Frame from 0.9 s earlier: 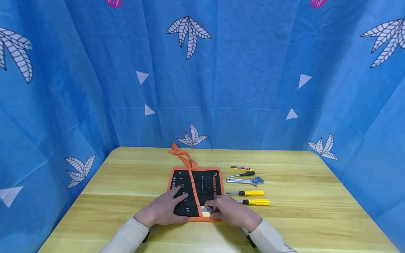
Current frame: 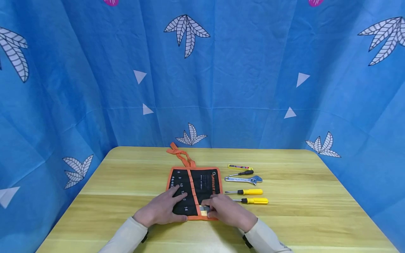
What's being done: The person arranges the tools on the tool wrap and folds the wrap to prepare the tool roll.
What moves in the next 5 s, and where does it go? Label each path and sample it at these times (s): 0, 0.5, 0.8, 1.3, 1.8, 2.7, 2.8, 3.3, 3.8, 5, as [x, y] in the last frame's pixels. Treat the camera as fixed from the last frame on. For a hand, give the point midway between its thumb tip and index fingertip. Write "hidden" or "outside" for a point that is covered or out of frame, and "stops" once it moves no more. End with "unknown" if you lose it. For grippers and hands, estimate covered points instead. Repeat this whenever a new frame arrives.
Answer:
yellow-handled screwdriver: [251, 201] [251, 201] [251, 201] [251, 201] [251, 201] [251, 201] [251, 201] [251, 201] [245, 198] [242, 198]
right hand: [204, 210] [204, 209] [209, 206] [224, 201] [238, 201] [251, 200] [252, 200] [255, 200] stops

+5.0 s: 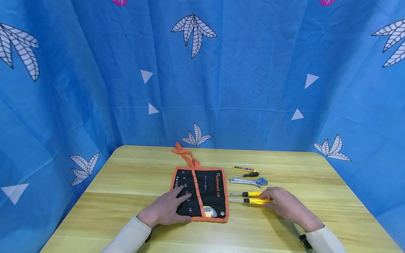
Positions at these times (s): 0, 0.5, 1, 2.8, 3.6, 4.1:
yellow-handled screwdriver: [251, 201] [245, 201] [237, 200] [223, 202] [219, 201] [217, 201]
right hand: [261, 202] [255, 202] [246, 200] [232, 200] [229, 201] [227, 201]

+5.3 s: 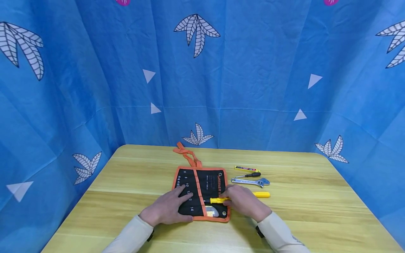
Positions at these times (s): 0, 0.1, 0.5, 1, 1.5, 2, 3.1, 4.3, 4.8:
right hand: [222, 200] [222, 200] [220, 200] [219, 200] [215, 200] [213, 200] [218, 198] [218, 199] [214, 200]

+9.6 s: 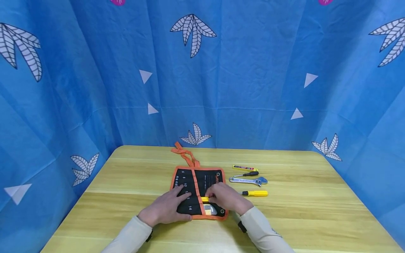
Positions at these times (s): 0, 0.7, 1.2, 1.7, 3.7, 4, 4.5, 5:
right hand: [208, 200] [214, 195] [226, 195] [238, 193] [260, 194] stops

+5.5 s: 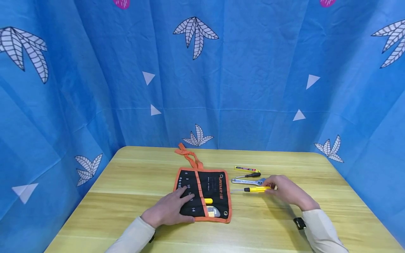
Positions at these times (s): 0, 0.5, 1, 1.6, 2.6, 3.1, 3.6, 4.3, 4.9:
yellow-handled flathead screwdriver: [251, 190] [243, 186] [236, 187] [230, 189] [222, 191] [219, 192] [214, 192] stops
right hand: [262, 190] [255, 187] [247, 187] [241, 188] [233, 190] [231, 190] [224, 191] stops

